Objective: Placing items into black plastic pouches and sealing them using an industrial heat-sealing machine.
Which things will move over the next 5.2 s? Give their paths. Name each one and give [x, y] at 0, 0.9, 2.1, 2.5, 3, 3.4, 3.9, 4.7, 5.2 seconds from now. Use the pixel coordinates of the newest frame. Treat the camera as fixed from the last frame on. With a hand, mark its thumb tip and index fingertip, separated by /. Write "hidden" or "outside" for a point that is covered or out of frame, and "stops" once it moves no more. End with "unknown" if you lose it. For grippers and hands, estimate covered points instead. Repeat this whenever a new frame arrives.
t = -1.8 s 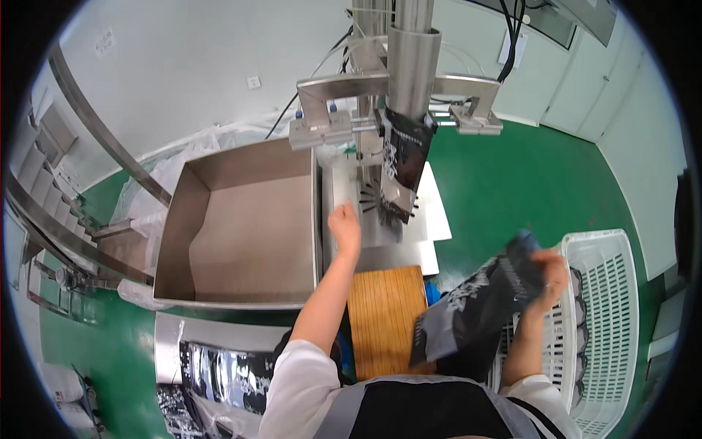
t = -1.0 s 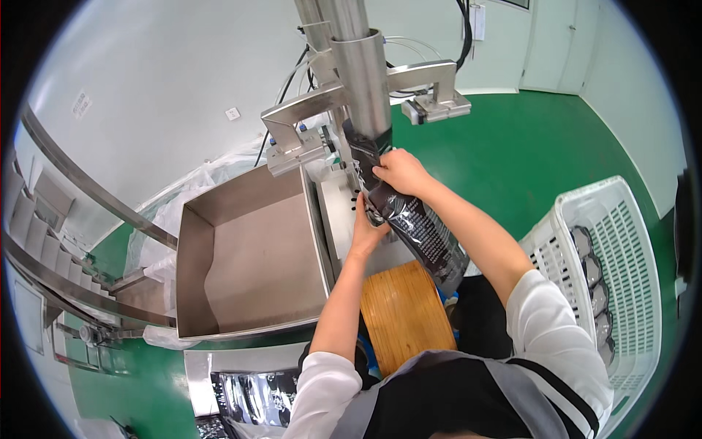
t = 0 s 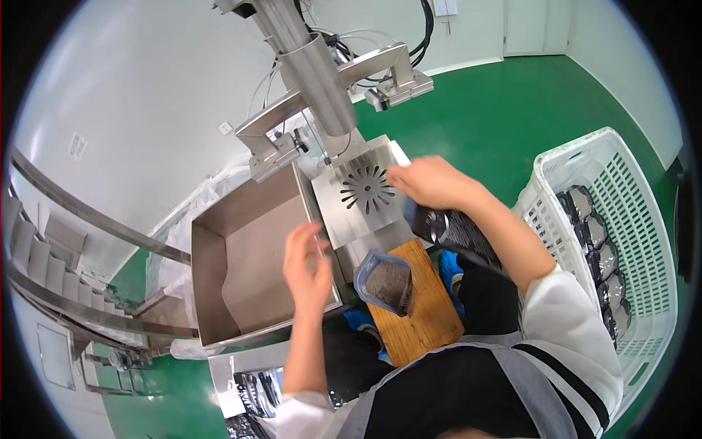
black plastic pouch: [455, 234] [419, 186] [360, 183] [376, 169] [352, 140] stops
left hand: [319, 261]/[317, 237] [358, 149]/[359, 139] [339, 153]/[336, 145] [338, 150]/[339, 154] [327, 141]/[325, 133] [311, 172]/[305, 168] [340, 252]/[339, 241] [383, 308]/[381, 303] [367, 309]/[369, 300]
right hand: [396, 184]/[399, 182] [374, 136]/[369, 136] [374, 157]/[386, 161] [377, 135]/[397, 132] [373, 151]/[379, 144] [370, 152]/[380, 156] [374, 219]/[361, 210] [412, 233]/[400, 208] [400, 248]/[398, 256]

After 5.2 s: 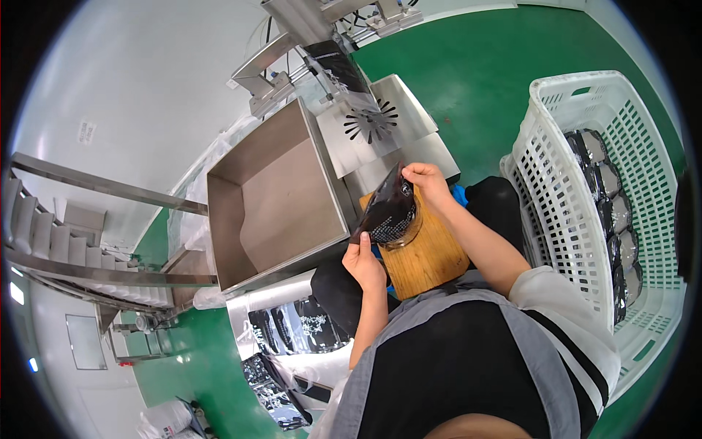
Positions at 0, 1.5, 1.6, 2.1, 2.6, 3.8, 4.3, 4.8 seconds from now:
black plastic pouch: [388, 210] [395, 206] [396, 205] [393, 207] [398, 207] [399, 211] [404, 243] [417, 249]
left hand: [366, 234]/[369, 226] [381, 232]/[377, 224] [383, 231]/[378, 219] [372, 228]/[369, 220] [376, 213]/[370, 211] [363, 239]/[362, 241] [359, 224]/[358, 225] [367, 226]/[365, 228]
right hand: [399, 173]/[397, 181] [400, 164]/[405, 173] [403, 175]/[402, 176] [400, 189]/[398, 184] [401, 187]/[398, 184] [415, 176]/[413, 183] [394, 235]/[399, 226] [457, 260]/[466, 255]

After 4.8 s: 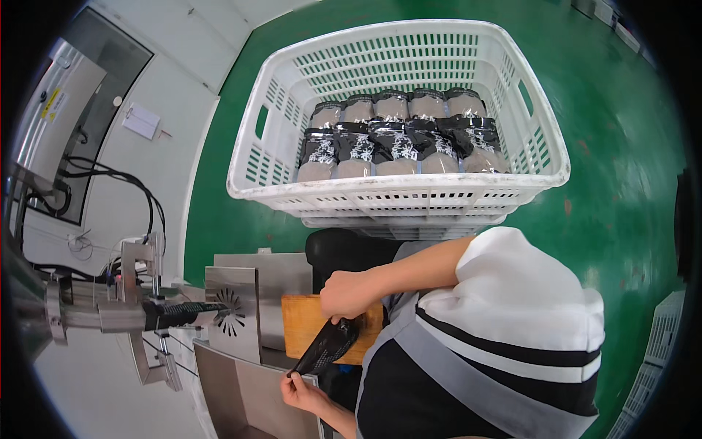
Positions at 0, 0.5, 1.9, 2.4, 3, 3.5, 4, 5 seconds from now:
black plastic pouch: [328, 345] [264, 131] hidden hidden hidden [308, 132] stops
black plastic pouch: hidden hidden outside outside outside [262, 393] [261, 379] [251, 361]
left hand: [291, 373]/[293, 375] [248, 392]/[245, 377] [379, 415]/[383, 419] outside [262, 391]/[269, 393] [265, 355]/[275, 360] [277, 361]/[284, 369] [286, 330]/[281, 334]
right hand: [340, 325]/[341, 314] [146, 51]/[173, 44] [193, 304]/[186, 301] outside/[312, 437] [279, 392]/[248, 403] [269, 353]/[270, 349] [262, 331]/[255, 330] [284, 369]/[238, 350]

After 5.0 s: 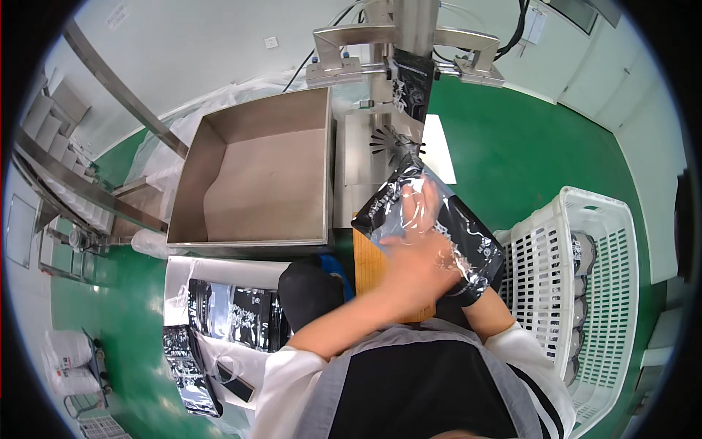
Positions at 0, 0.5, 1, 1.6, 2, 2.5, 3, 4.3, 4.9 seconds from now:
black plastic pouch: [411, 93] [411, 93] [411, 93] [411, 93] [403, 111] [401, 220] stops
black plastic pouch: [430, 228] [414, 236] [451, 205] [436, 219] [433, 192] [445, 314] [479, 254] [426, 135] [412, 104]
left hand: [455, 262]/[448, 255] [341, 171]/[351, 189] [400, 191]/[397, 204] [356, 115]/[350, 113] [409, 169]/[384, 134] [407, 259]/[373, 227] [399, 118]/[381, 94] [395, 103]/[394, 100] [362, 112]/[358, 101]
right hand: [375, 236]/[405, 185] [451, 253]/[442, 227] [512, 202]/[514, 220] [427, 159]/[436, 138] [408, 109]/[420, 115] [412, 264]/[425, 267] [463, 187]/[473, 187] [442, 83]/[440, 76] [424, 108]/[432, 118]

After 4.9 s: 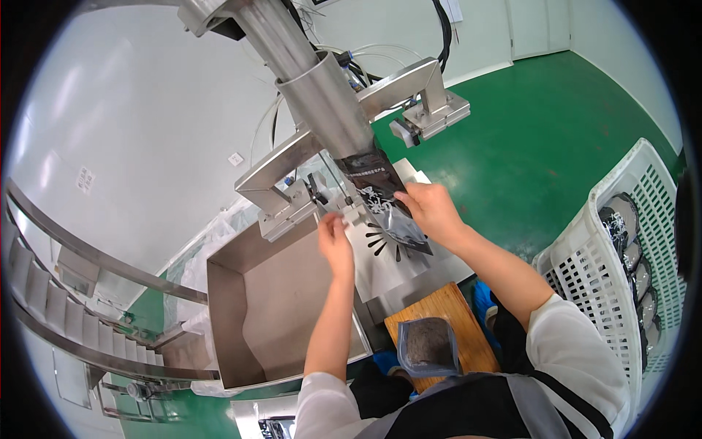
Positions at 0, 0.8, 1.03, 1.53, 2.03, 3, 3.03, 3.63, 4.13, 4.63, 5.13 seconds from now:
black plastic pouch: [429, 347] [429, 347] [429, 347] [429, 347] [429, 347] [438, 359] [442, 364] [443, 350] [438, 358] stops
left hand: [342, 222]/[331, 210] [428, 211]/[421, 192] [332, 250]/[322, 249] [379, 269]/[379, 259] [311, 304]/[299, 290] [424, 363]/[421, 357] [422, 363]/[421, 357] [406, 366]/[407, 356] [397, 333]/[418, 337] [434, 317]/[434, 319] [407, 377]/[408, 379]
right hand: [399, 195]/[414, 200] [437, 231]/[436, 224] [461, 255]/[460, 250] [462, 290]/[445, 281] [441, 305]/[430, 293] [463, 304]/[443, 283] [462, 314]/[441, 295] [454, 296]/[452, 308] [428, 296]/[442, 310] [423, 297]/[432, 309] [437, 291]/[449, 305]

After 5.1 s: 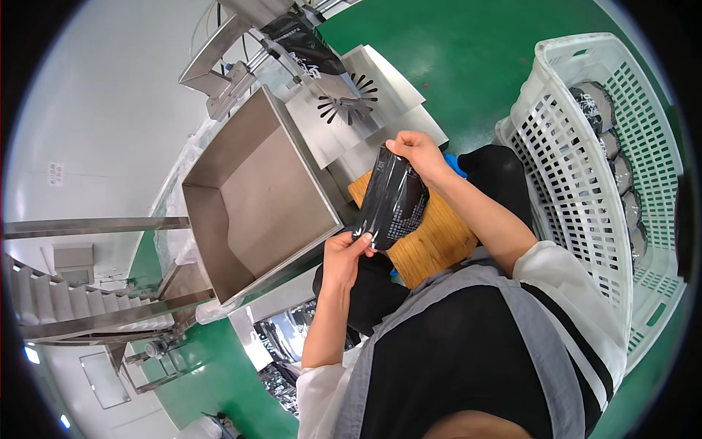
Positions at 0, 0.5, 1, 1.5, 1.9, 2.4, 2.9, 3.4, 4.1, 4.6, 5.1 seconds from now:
black plastic pouch: [392, 200] [415, 227] [425, 236] [626, 52] [632, 143] [604, 110] hidden hidden hidden hidden hidden
black plastic pouch: [286, 331] [286, 331] [286, 331] [286, 331] [286, 331] [286, 331] [297, 344] [294, 349] [231, 369] [236, 393] [235, 382]
left hand: [371, 236]/[372, 239] [347, 205]/[349, 211] [349, 209]/[352, 216] [331, 212]/[342, 197] [338, 234]/[344, 228] [288, 312]/[284, 309] [334, 314]/[326, 321] [325, 316]/[327, 319] [278, 295]/[289, 301] [285, 308]/[286, 305] [292, 298]/[294, 298]
right hand: [388, 144]/[402, 157] [373, 217]/[377, 203] [442, 224]/[453, 215] unknown

